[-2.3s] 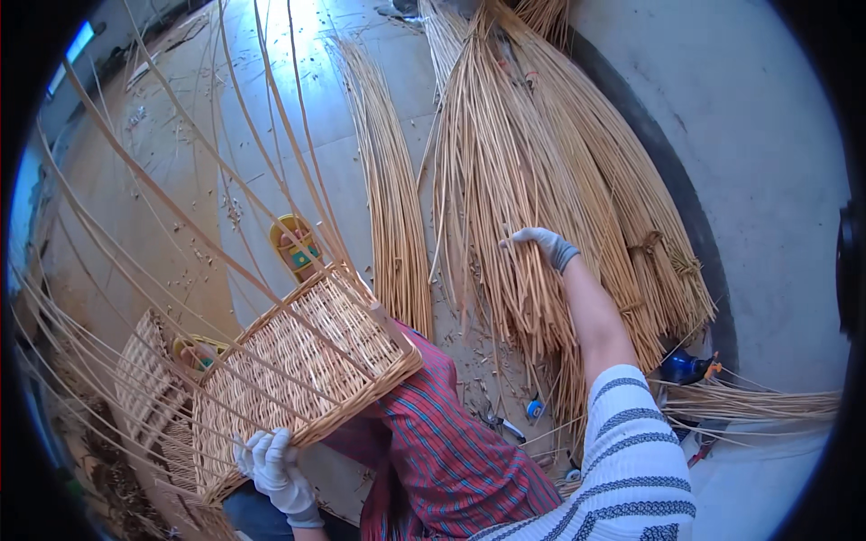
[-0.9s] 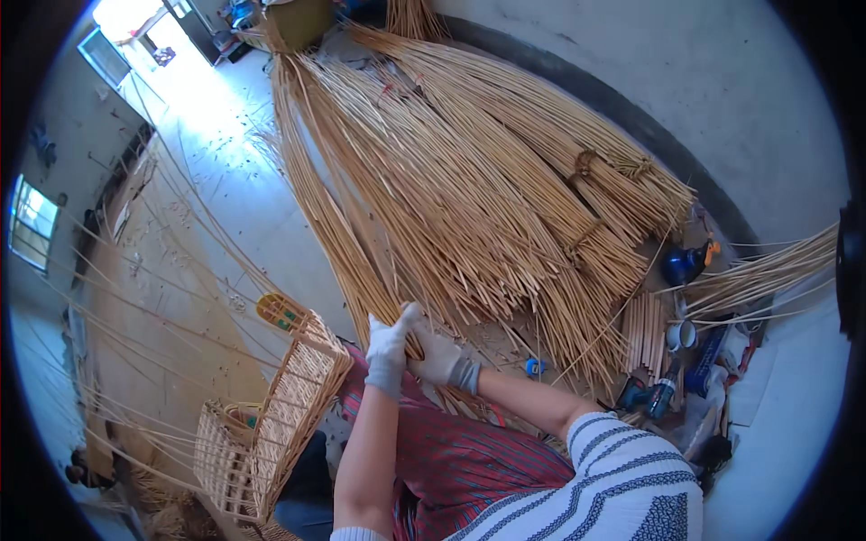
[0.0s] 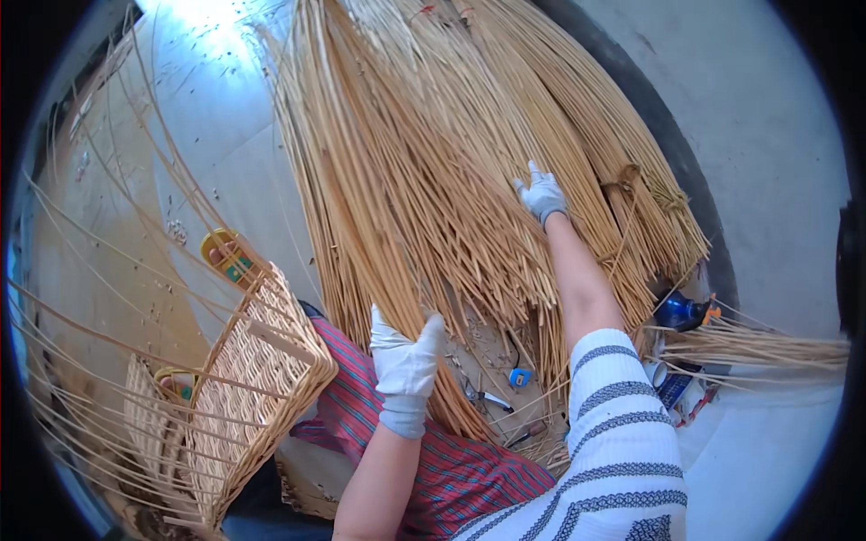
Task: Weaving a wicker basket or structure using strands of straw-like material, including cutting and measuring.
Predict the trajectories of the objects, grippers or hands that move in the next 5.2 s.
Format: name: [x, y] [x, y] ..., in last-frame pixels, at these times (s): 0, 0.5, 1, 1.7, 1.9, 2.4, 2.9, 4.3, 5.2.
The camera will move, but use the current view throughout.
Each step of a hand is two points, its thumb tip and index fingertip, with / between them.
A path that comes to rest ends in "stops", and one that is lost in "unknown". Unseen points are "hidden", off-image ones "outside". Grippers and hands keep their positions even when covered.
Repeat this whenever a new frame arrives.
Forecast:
unfinished wicker basket: [254, 392] [254, 392] [254, 392] [254, 392] [254, 392] [254, 392] [254, 392] [254, 392] [236, 454]
bundle of wicker strands: [379, 257] [445, 226] [442, 239] [473, 220] [446, 239] [378, 413] outside outside outside
small bunch of wicker strands: hidden hidden hidden hidden hidden [493, 192] [770, 304] hidden hidden
single wicker strand: hidden hidden hidden hidden hidden hidden hidden [472, 504] [407, 292]
left hand: [437, 314]/[410, 294] [507, 278]/[476, 250] [504, 308]/[443, 260] [505, 248]/[478, 236] [452, 267]/[430, 265] [402, 508]/[391, 499] outside [335, 521]/[327, 513] [239, 420]/[203, 393]
right hand: [512, 182]/[533, 162] [485, 240]/[474, 218] [462, 236]/[436, 246] [480, 219]/[471, 229] [450, 217]/[448, 232] [505, 248]/[517, 231] [749, 328]/[727, 326] [398, 537]/[382, 538] [363, 322]/[364, 311]

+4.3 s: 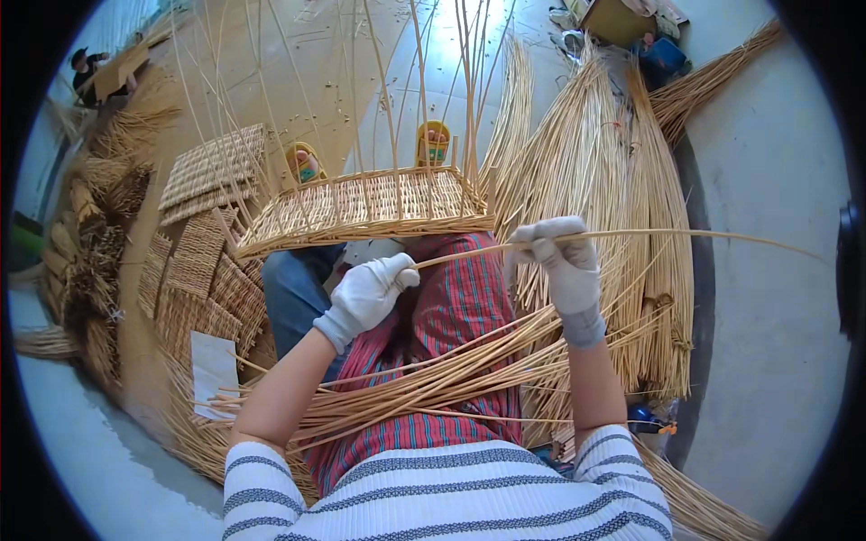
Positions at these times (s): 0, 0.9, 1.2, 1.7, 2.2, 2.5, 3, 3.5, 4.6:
single wicker strand: [595, 234] [576, 198] [461, 178] [523, 209] [549, 208] [566, 196] stops
single wicker strand: hidden hidden hidden hidden hidden hidden [565, 235] [542, 223] [564, 223]
left hand: [419, 279]/[414, 274] [419, 186]/[410, 157] [441, 210]/[441, 216] [443, 215]/[440, 216] [440, 205]/[437, 206] [414, 344]/[415, 315] [393, 289]/[391, 283] [362, 239]/[368, 191] [425, 213]/[420, 218]
right hand: [542, 245]/[545, 232] [531, 207]/[532, 205] [478, 150]/[475, 118] [469, 217]/[467, 204] [448, 214]/[448, 212] [449, 228]/[456, 196] [519, 251]/[500, 240] [507, 219]/[509, 216] [517, 211]/[518, 198]

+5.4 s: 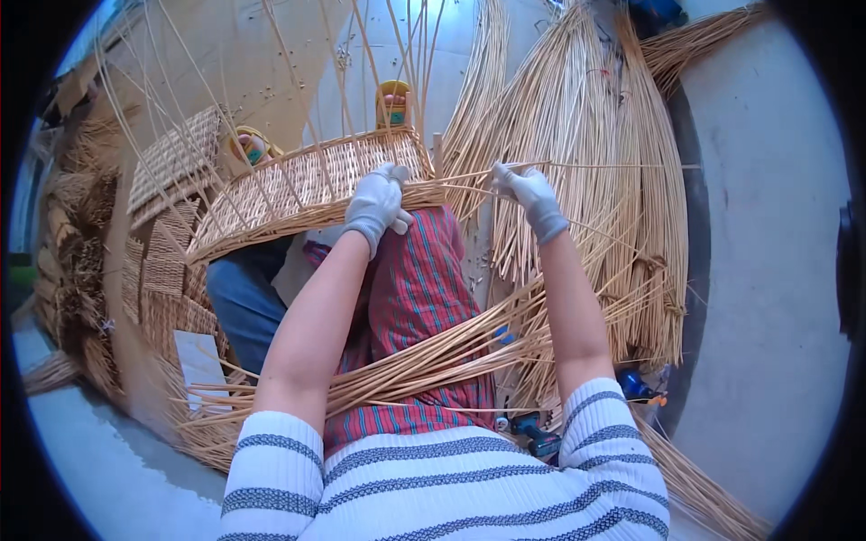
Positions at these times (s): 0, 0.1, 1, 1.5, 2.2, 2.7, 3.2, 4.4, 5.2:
unfinished wicker basket: [314, 192] [315, 192] [334, 192] [305, 191] stops
bundle of wicker strands: [419, 365] [419, 365] [419, 365] [422, 293] [370, 372] stops
blue and white tape measure: [503, 334] [503, 334] [503, 334] [494, 327] [493, 350] [422, 176] [451, 124] [454, 138] [444, 319]
single wicker strand: [555, 165] [522, 158] [550, 182] [550, 182] [550, 182] [550, 182] [550, 182] [550, 182] [495, 172]
single wicker strand: [528, 200] [529, 202] hidden hidden hidden hidden hidden hidden [483, 193]
left hand: [404, 171]/[407, 175] [408, 171]/[407, 174] [392, 209]/[371, 169] [375, 376]/[378, 331] [446, 363]/[446, 334] [218, 273]/[226, 277] [168, 230]/[166, 222] [169, 227]/[167, 220] [438, 198]/[431, 151]
right hand: [495, 165]/[496, 173] [492, 159]/[497, 166] [507, 420]/[508, 417] [496, 327]/[496, 327] [493, 373]/[505, 341] [411, 186]/[430, 171] [452, 133]/[467, 126] [455, 143]/[437, 131] [497, 181]/[515, 165]

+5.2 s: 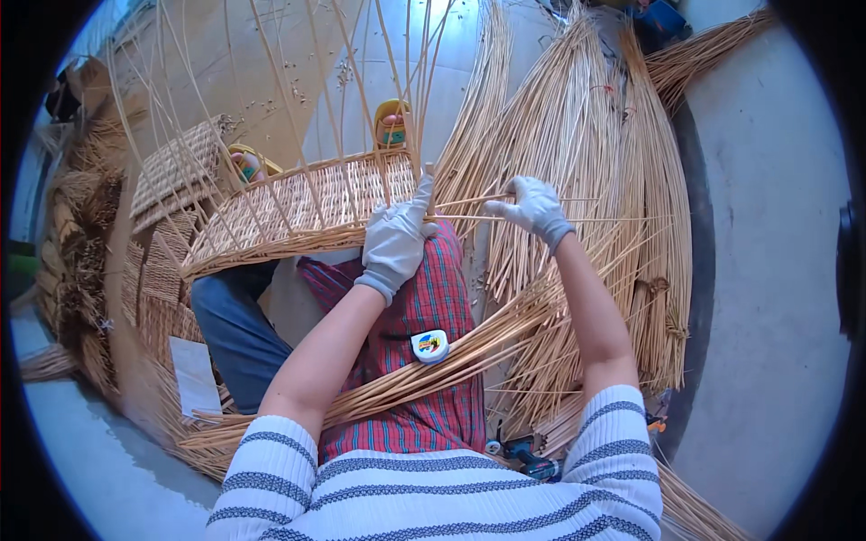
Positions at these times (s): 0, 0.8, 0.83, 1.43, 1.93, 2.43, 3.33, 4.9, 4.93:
unfinished wicker basket: [309, 210] [312, 208] [310, 207] [334, 195] [306, 213] [306, 213] [307, 211] [319, 211] [316, 210]
bundle of wicker strands: [419, 379] [419, 379] [419, 379] [419, 379] [399, 386] stops
blue and white tape measure: [430, 346] [430, 346] [430, 346] [430, 346] [437, 389] [443, 429] hidden hidden hidden
single wicker strand: [494, 197] [559, 200] stops
single wicker strand: [480, 218] [251, 263] [256, 265] hidden hidden hidden hidden hidden hidden
single wicker strand: hidden hidden hidden hidden hidden [378, 344] [478, 203] [382, 85] [402, 79]
left hand: [434, 223]/[429, 175] [333, 210]/[350, 199] [323, 214]/[343, 206] [513, 198]/[511, 153] [369, 394]/[367, 384] [346, 358]/[350, 341] [275, 233]/[269, 213] [391, 206]/[396, 215] [386, 206]/[391, 216]
right hand: [495, 206]/[515, 189] [422, 178]/[431, 169] [411, 194]/[425, 183] [455, 186]/[459, 169] [403, 347]/[405, 331] [423, 327]/[410, 314] [447, 203]/[451, 203] [394, 121]/[389, 93] [401, 127]/[397, 101]

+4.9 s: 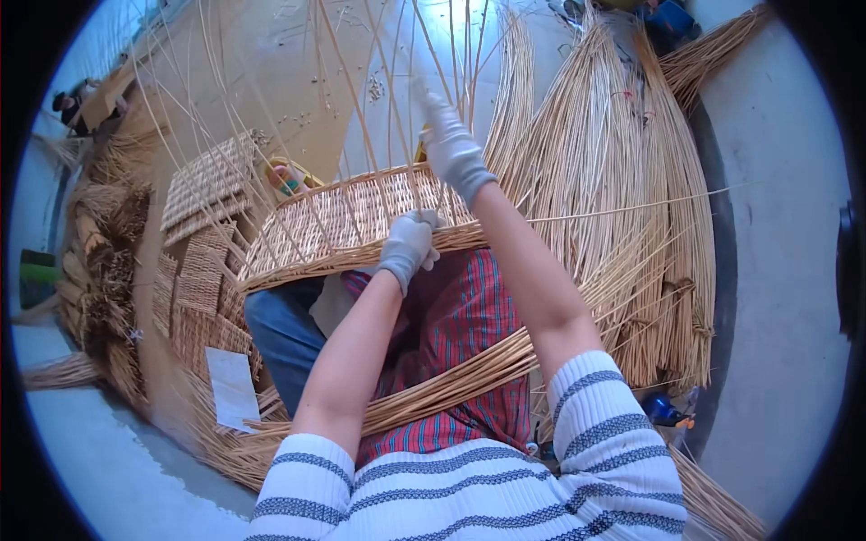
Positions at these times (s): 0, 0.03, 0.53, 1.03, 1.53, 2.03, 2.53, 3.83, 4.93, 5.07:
bundle of wicker strands: [447, 387] [447, 387] [447, 387] [437, 385] [360, 415] stops
single wicker strand: [426, 101] [444, 96] [587, 197] [598, 198] stops
single wicker strand: hidden hidden hidden hidden [384, 302] [455, 251] [391, 313] [339, 325] [404, 329] [428, 325]
left hand: [433, 216]/[438, 224] [428, 216]/[433, 225] [431, 204]/[427, 215] [411, 275]/[400, 235] [319, 325]/[322, 319] [324, 289]/[316, 270] [281, 367]/[285, 359] [258, 393]/[258, 387] [256, 450]/[250, 440] [230, 442]/[225, 430]
right hand: [434, 135]/[429, 108] [441, 140]/[435, 116] [441, 199]/[446, 200] [431, 378]/[435, 366] [398, 308]/[392, 279] [454, 243]/[453, 234] [413, 328]/[408, 321] [364, 377]/[343, 365] [407, 328]/[390, 319] [427, 324]/[412, 316]

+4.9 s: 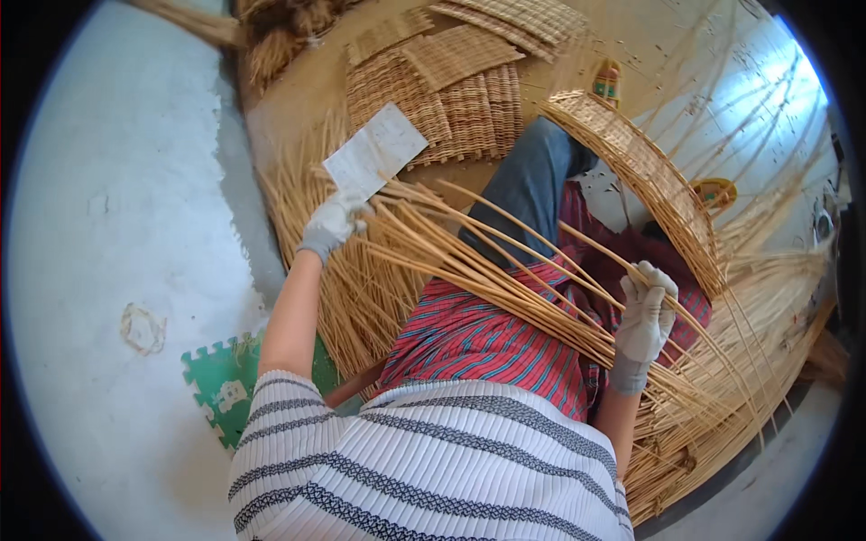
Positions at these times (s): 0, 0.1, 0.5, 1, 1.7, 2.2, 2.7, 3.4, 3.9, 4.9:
unfinished wicker basket: [643, 179] [643, 179] [643, 179] [643, 179] [643, 179] [643, 179] [629, 174] [629, 177] [629, 174] [621, 177]
bundle of wicker strands: [507, 291] [507, 291] [507, 291] [595, 365] [613, 376] [584, 329] stops
single wicker strand: [656, 288] [674, 305] [707, 385] hidden hidden hidden hidden hidden hidden hidden
single wicker strand: hidden hidden hidden hidden hidden [677, 307] [720, 279] [701, 288] [734, 278] [745, 294]
left hand: [357, 218]/[362, 205] [344, 187]/[350, 175] [580, 289]/[593, 276] [581, 360]/[584, 350] [591, 347]/[585, 339] [646, 286]/[660, 286] [602, 178]/[614, 147] [600, 166]/[602, 152] [622, 172]/[628, 143] [658, 187]/[646, 193]
right hand: [661, 291]/[654, 272] [677, 305]/[670, 288] [702, 348]/[704, 337] [658, 311]/[658, 311] [662, 303]/[658, 305] [697, 319]/[690, 302] [730, 292]/[735, 289] [707, 283]/[713, 286] [711, 267]/[714, 268] [714, 269]/[717, 271]

